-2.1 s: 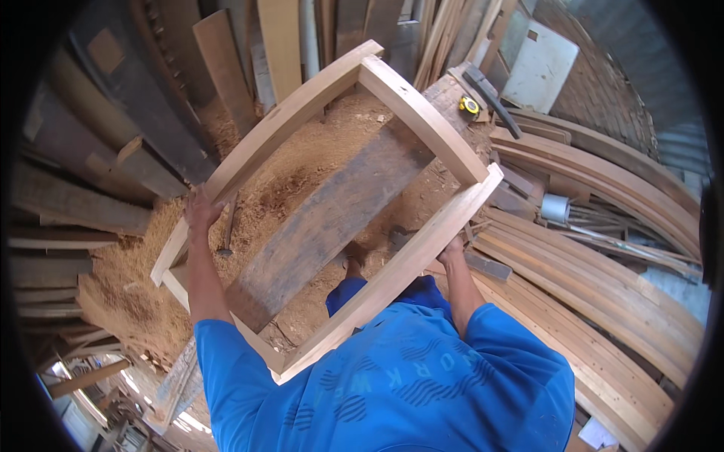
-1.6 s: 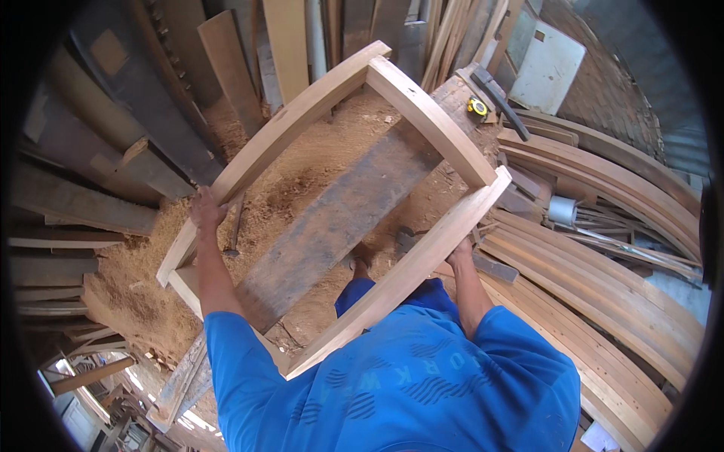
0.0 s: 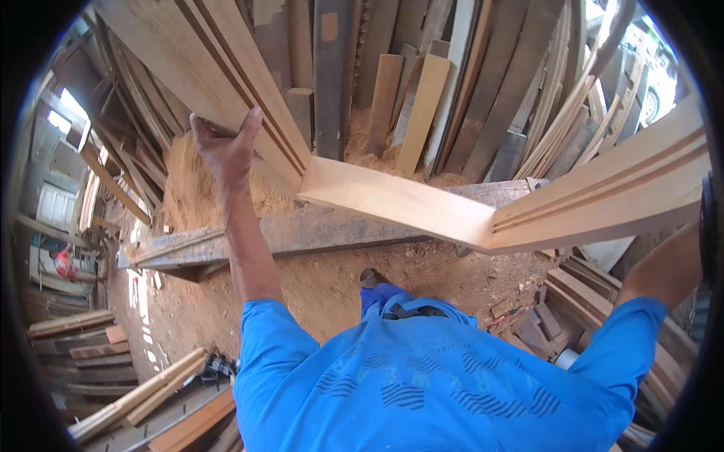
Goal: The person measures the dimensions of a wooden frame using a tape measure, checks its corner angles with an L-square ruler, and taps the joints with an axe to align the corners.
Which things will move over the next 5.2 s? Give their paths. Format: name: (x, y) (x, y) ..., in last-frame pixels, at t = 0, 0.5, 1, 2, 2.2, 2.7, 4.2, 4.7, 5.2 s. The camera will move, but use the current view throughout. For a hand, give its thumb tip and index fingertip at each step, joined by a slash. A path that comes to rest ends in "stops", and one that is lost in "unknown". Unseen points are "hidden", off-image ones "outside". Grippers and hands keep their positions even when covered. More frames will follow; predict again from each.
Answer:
rectangular wooden frame: (209, 73) (213, 131) (200, 129) (202, 214) (231, 239) (306, 296) (331, 300) (317, 300) (317, 302)
metal L-square ruler: hidden hidden hidden hidden hidden hidden (349, 171) (290, 241) (276, 248)
left hand: (259, 108)/(221, 98) (305, 180)/(278, 174) (235, 177)/(240, 157) (245, 260)/(245, 236) (282, 260)/(285, 240) (348, 285)/(357, 277) (292, 303)/(297, 290) (255, 296)/(260, 289) (260, 297)/(263, 292)

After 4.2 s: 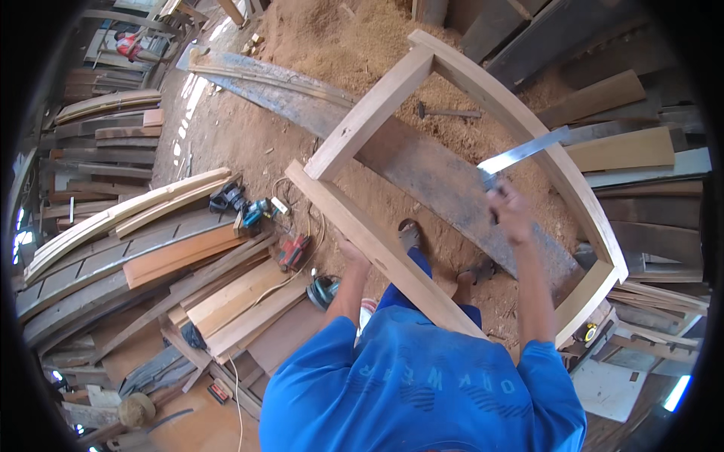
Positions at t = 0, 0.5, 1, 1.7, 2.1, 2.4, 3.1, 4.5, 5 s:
rectangular wooden frame: (379, 251) (365, 240) (362, 240) (365, 241) (367, 241) (365, 239) (402, 280) (422, 298) (401, 279)
metal L-square ruler: (511, 157) (380, 161) (356, 156) (356, 159) (356, 159) (359, 155) (400, 139) (530, 310) (529, 309)
left hand: (336, 225)/(350, 214) (299, 187)/(311, 180) (305, 191)/(312, 184) (306, 189)/(314, 184) (309, 190)/(316, 184) (308, 188)/(315, 182) (357, 167)/(396, 165) (492, 341)/(489, 335) (490, 338)/(489, 333)
right hand: (489, 194)/(487, 196) (361, 209)/(363, 207) (338, 203)/(342, 200) (341, 204)/(343, 200) (341, 203)/(344, 199) (342, 202)/(345, 200) (381, 189)/(388, 176) (504, 370)/(509, 363) (527, 367)/(532, 367)

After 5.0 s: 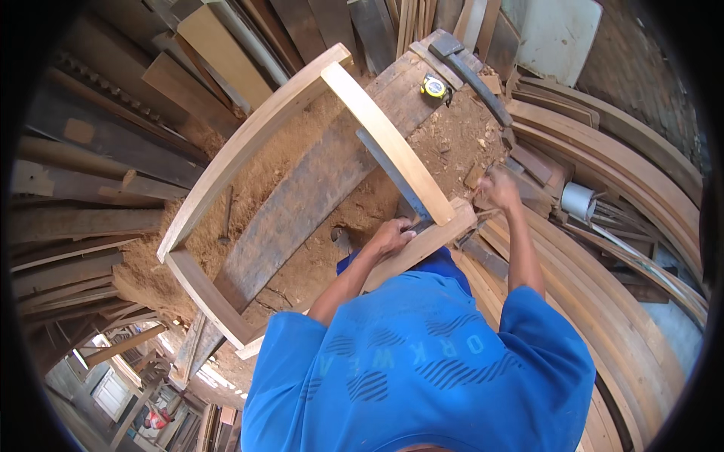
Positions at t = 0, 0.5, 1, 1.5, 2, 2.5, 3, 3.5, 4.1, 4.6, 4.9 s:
rectangular wooden frame: (379, 271) (379, 271) (379, 271) (359, 253) (363, 247) (362, 256) (332, 253) (331, 265) (321, 272) (321, 280) (319, 278)
metal L-square ruler: (396, 179) (301, 231) (216, 316) (200, 321) (213, 304) (210, 291) (210, 289) (208, 295) (207, 292) stops
axe with dark handle: (471, 77) (474, 72) (471, 59) (364, 288) (367, 331) (325, 363) (278, 374) (270, 370) (287, 355) (286, 368) (262, 377)
left hand: (412, 235)/(410, 232) (359, 244)/(358, 242) (239, 300)/(241, 306) (228, 316)/(218, 319) (239, 311)/(224, 307) (241, 309)/(227, 298) (236, 302)/(221, 287) (238, 311)/(224, 293) (235, 307)/(221, 291) stops
right hand: (479, 182)/(488, 170) (484, 105)/(492, 98) (465, 83)/(467, 84) (377, 244)/(374, 246) (377, 294)/(374, 295) (333, 338)/(331, 341) (283, 354)/(280, 354) (281, 355)/(278, 357) (297, 343)/(293, 345) (294, 349)/(290, 354) (259, 356)/(259, 359)

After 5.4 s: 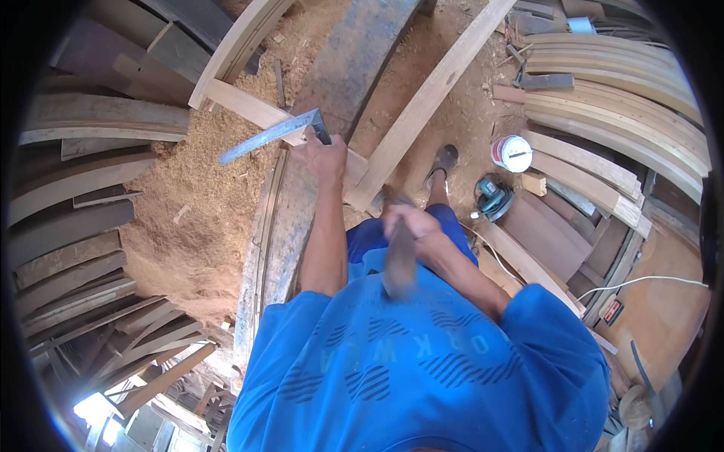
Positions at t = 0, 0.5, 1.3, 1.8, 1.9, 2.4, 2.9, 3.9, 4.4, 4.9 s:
rectangular wooden frame: (428, 99) (423, 95) (430, 82) (426, 89) (424, 90) (414, 69) (411, 94) (419, 104) (429, 104) (433, 106)
metal L-square ruler: (278, 131) (276, 131) (276, 127) (282, 129) (283, 131) (306, 165) (315, 104) (322, 128) (329, 133) (328, 134)
axe with dark handle: (399, 243) (462, 245) (413, 219) (440, 73) (422, 45) (368, 28) stops
left hand: (333, 138)/(304, 128) (329, 137)/(300, 128) (329, 136)/(302, 126) (328, 139)/(310, 131) (321, 145)/(309, 139) (302, 167)/(305, 169) (345, 187)/(321, 197) (361, 181)/(347, 188) (370, 184)/(359, 190) (370, 186)/(357, 193)
right hand: (391, 211)/(393, 219) (459, 216)/(457, 223) (397, 181)/(397, 193) (421, 42)/(424, 46) (400, 18)/(402, 22) (332, 94)/(318, 101) (363, 122)/(359, 121) (373, 149)/(372, 143) (381, 154)/(378, 150) (382, 155)/(378, 152)

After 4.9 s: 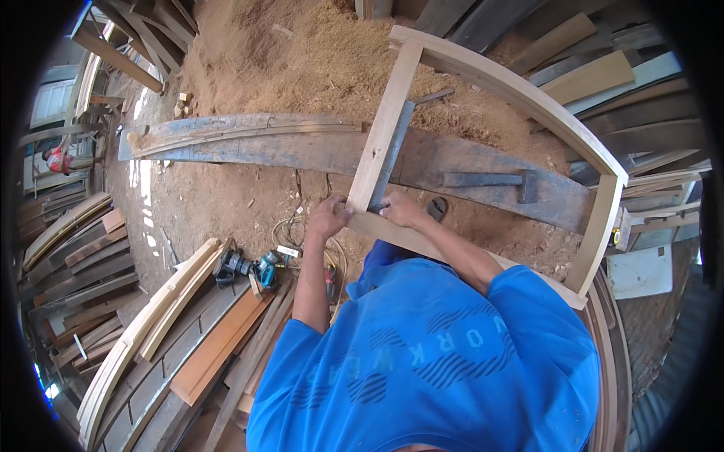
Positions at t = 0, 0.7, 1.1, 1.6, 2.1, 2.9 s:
rectangular wooden frame: (436, 249) (503, 270) (513, 271) (513, 276) stops
metal L-square ruler: (390, 160) (442, 140) (543, 199) (569, 243) stops
left hand: (352, 211)/(343, 199) (391, 166)/(418, 157) (525, 242)/(524, 238) (550, 278)/(546, 272) (553, 283)/(550, 276) (555, 283)/(551, 277)
right hand: (382, 213)/(384, 208) (420, 185)/(420, 180) (585, 287)/(588, 284) (565, 300)/(573, 294) (560, 301)/(568, 293) (560, 301)/(566, 292)

